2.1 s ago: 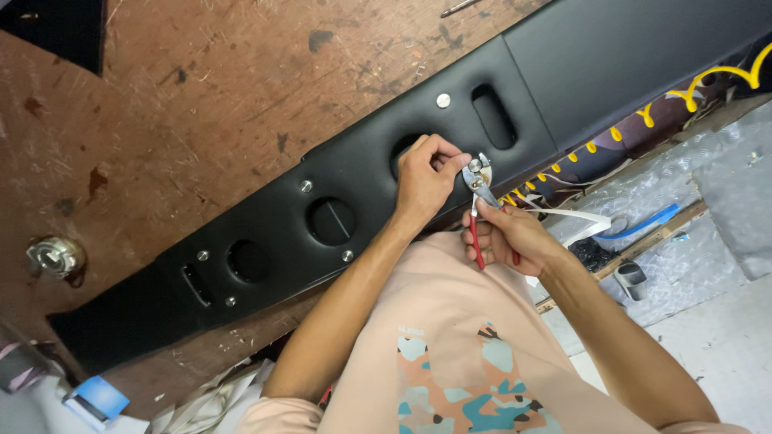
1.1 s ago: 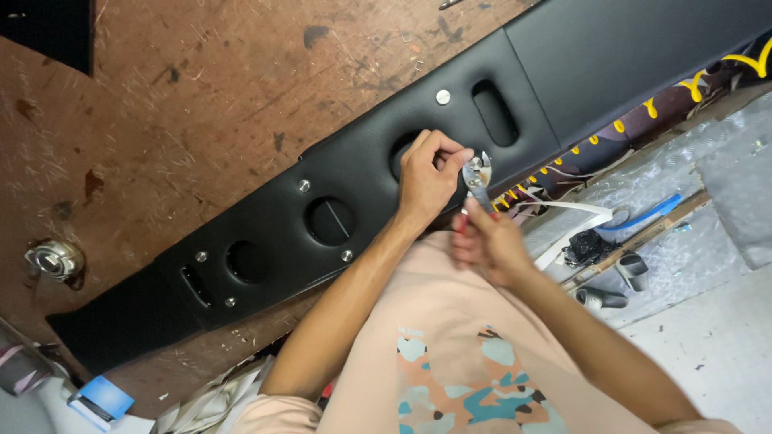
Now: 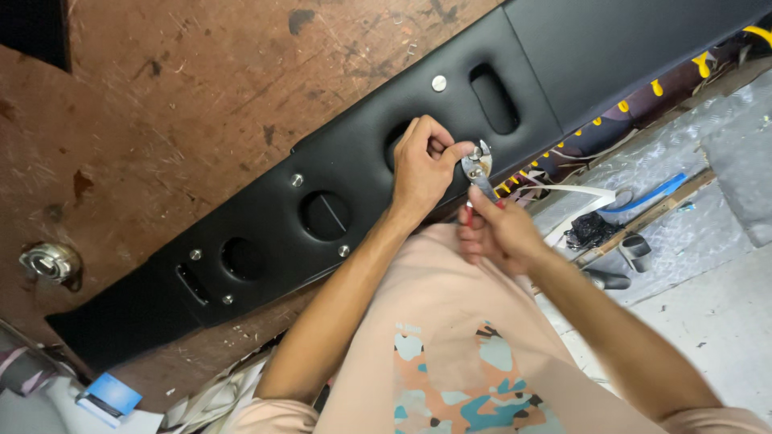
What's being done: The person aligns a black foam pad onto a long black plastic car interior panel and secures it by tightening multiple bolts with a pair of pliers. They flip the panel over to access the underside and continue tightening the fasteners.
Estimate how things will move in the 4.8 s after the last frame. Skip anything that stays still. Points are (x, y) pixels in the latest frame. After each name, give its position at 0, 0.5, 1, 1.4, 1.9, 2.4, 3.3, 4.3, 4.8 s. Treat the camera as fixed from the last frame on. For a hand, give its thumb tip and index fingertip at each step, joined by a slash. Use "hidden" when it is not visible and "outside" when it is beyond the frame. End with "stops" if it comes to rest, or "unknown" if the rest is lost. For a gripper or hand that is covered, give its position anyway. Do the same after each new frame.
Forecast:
red-handled pliers: (481, 183) (486, 178) (594, 172) (577, 152) (551, 144) (528, 147) (500, 174) (473, 181) (476, 185)
silver round-head bolt: (475, 152) (475, 149) (478, 151) (469, 154) (469, 155) (460, 160) (443, 169) (449, 155) (452, 166)
left hand: (469, 145)/(445, 145) (469, 139)/(445, 143) (468, 148)/(443, 137) (469, 144)/(437, 134) (475, 144)/(435, 131) (463, 174)/(462, 157) (445, 176)/(441, 148) (433, 165)/(433, 157) (440, 168)/(450, 151)
right hand: (473, 187)/(467, 220) (482, 183)/(481, 216) (570, 174)/(553, 182) (553, 170)/(543, 184) (541, 170)/(532, 166) (530, 172)/(520, 158) (520, 203)/(495, 181) (492, 218)/(471, 211) (492, 209)/(473, 209)

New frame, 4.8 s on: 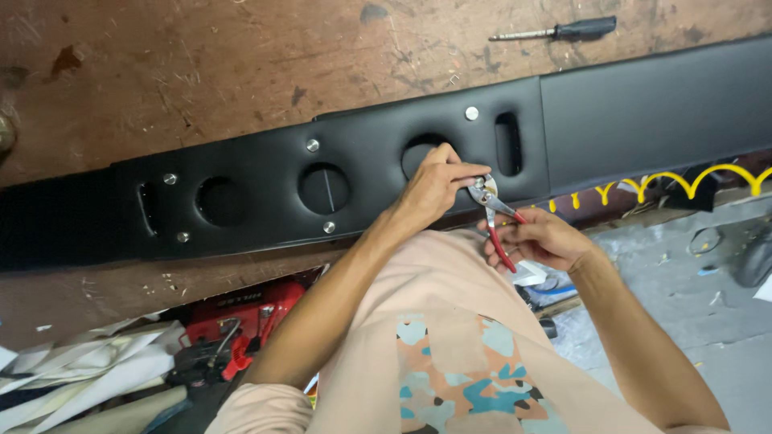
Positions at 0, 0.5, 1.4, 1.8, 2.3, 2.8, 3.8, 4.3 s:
red-handled pliers: (493, 206) (487, 217) (506, 211) (495, 212) (489, 212) (483, 213) (491, 218) (492, 228)
silver round-head bolt: (479, 183) (482, 189) (497, 184) (497, 184) (498, 183) (491, 186) (494, 189) (488, 195)
left hand: (469, 181)/(485, 168) (467, 184)/(493, 174) (491, 181)/(504, 169) (491, 176)/(502, 168) (490, 176)/(501, 170) (486, 181)/(500, 175) (463, 243)/(473, 228) (468, 180)/(453, 170)
right hand: (504, 231)/(484, 228) (486, 221)/(472, 239) (510, 218)/(495, 238) (494, 218)/(473, 234) (479, 218)/(460, 232) (477, 220)/(458, 235) (484, 221)/(472, 239) (486, 242)/(465, 238)

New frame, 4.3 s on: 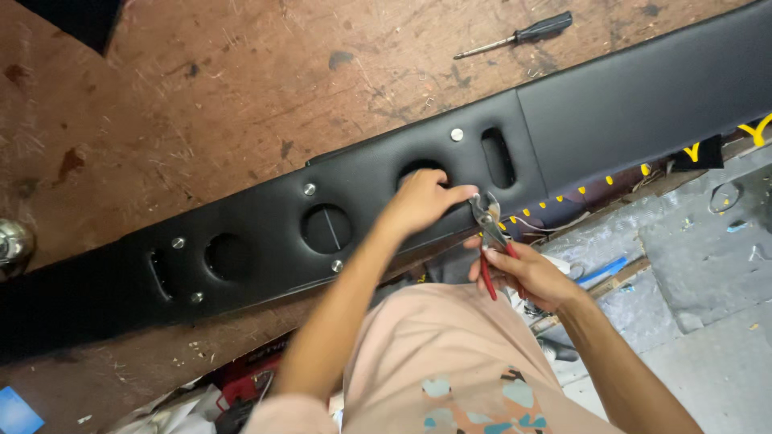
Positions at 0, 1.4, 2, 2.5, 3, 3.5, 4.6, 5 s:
red-handled pliers: (491, 233) (476, 228) (476, 227) (474, 226) (479, 226) (514, 238) (636, 103) (640, 43)
long black padded car panel: (373, 207) (373, 207) (373, 207) (373, 207) (373, 207) (373, 207) (372, 163) (367, 152)
silver round-head bolt: (481, 201) (482, 200) (482, 201) (481, 199) (482, 200) (483, 200) (514, 127) (514, 127)
left hand: (459, 190)/(443, 182) (473, 205)/(477, 201) (471, 202)/(476, 200) (472, 201)/(471, 202) (477, 185)/(476, 193) (480, 196)/(479, 188) (408, 197)/(437, 154) (393, 143)/(436, 110)
right hand: (487, 248)/(467, 247) (469, 233)/(457, 252) (471, 232)/(454, 252) (470, 230)/(456, 254) (477, 231)/(463, 246) (511, 243)/(490, 247) (595, 143)/(604, 129) (598, 86)/(605, 68)

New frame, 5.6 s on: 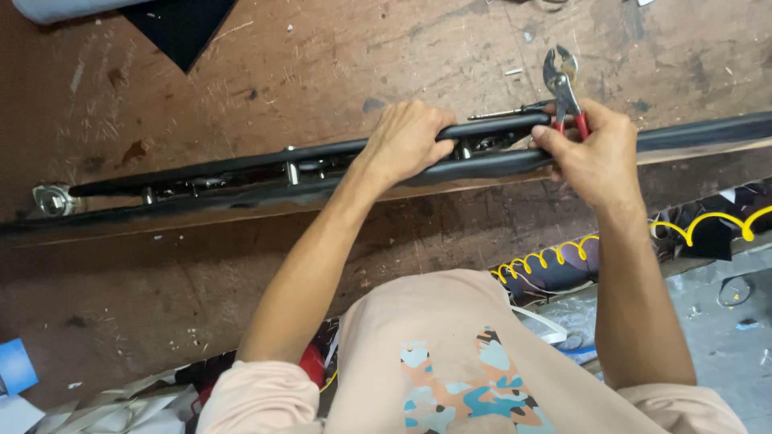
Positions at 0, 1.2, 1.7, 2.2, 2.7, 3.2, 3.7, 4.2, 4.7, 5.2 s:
red-handled pliers: (564, 96) (565, 130) (568, 154) (568, 197) (582, 216) (554, 210) (538, 186) (532, 188) (529, 186) (517, 184)
long black padded car panel: (362, 166) (363, 155) (366, 164) (368, 193) (372, 210) (375, 211) (368, 212) stops
left hand: (446, 142)/(448, 133) (445, 175)/(458, 143) (445, 194)/(465, 157) (447, 232)/(465, 190) (451, 254)/(469, 211) (454, 254)/(463, 215) (454, 162)/(453, 158) (456, 170)/(455, 173) (459, 167)/(458, 170) (456, 177)/(456, 181)
right hand: (536, 130)/(546, 114) (538, 156)/(546, 135) (543, 178)/(551, 154) (544, 225)/(549, 202) (557, 235)/(558, 219) (545, 218)/(536, 214) (531, 198)/(533, 192) (527, 197)/(531, 189) (527, 198)/(530, 190) (514, 194)/(517, 184)

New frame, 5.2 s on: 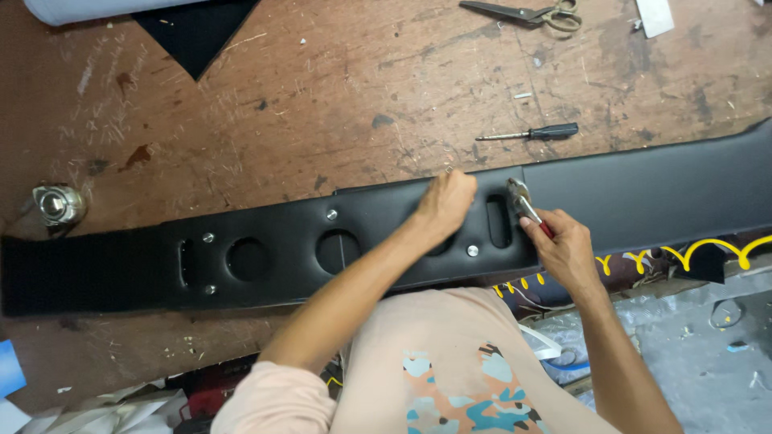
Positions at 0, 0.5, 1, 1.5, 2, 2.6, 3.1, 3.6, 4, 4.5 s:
red-handled pliers: (527, 210) (521, 202) (522, 200) (494, 201) (405, 236) (384, 245) (385, 245) (408, 270) (377, 238) (374, 197)
long black padded car panel: (386, 242) (386, 242) (386, 242) (386, 242) (386, 242) (386, 242) (368, 230) (362, 215) (357, 223) (360, 191)
silver round-head bolt: (332, 270) (332, 270) (332, 270) (332, 270) (312, 281) (283, 298) (213, 329) (122, 360) (122, 360) (261, 205)
left hand: (464, 197)/(464, 200) (474, 190)/(473, 191) (471, 187)/(471, 187) (345, 235)/(340, 235) (335, 276)/(344, 264) (348, 263)/(352, 257) (355, 285)/(349, 259) (347, 260)/(346, 226) (326, 229)/(338, 196) (316, 162)/(325, 152)
right hand: (523, 221)/(527, 209) (522, 217)/(527, 212) (521, 214)/(525, 210) (491, 213)/(487, 215) (406, 249)/(411, 251) (384, 259)/(390, 260) (380, 258)/(387, 250) (379, 272)/(398, 272) (344, 245)/(373, 229) (341, 209)/(372, 202)

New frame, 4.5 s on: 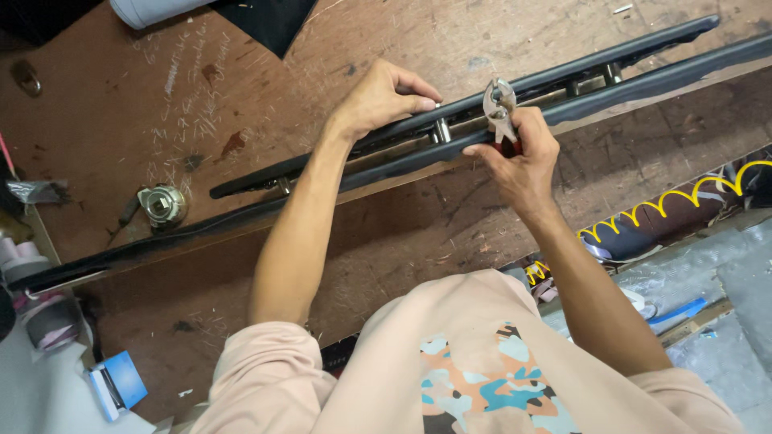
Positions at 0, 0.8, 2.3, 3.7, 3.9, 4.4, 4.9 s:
red-handled pliers: (503, 125) (510, 199) (493, 251) (489, 266) (480, 261) (471, 268) (476, 267)
long black padded car panel: (489, 121) (488, 145) (483, 184) stops
silver round-head bolt: (437, 106) (450, 181) hidden (457, 236) (459, 237) (458, 241) (456, 245)
left hand: (430, 107)/(437, 97) (449, 207)/(449, 169) (456, 241)/(453, 237) (444, 236)/(452, 214) (450, 240)/(453, 219) (446, 237)/(452, 225) (444, 244)/(449, 229)
right hand: (464, 148)/(503, 130) (478, 219)/(507, 208) (491, 260)/(482, 261) (499, 282)/(480, 279) (490, 275)/(473, 276) (467, 272)/(460, 282) (479, 270)/(467, 280)

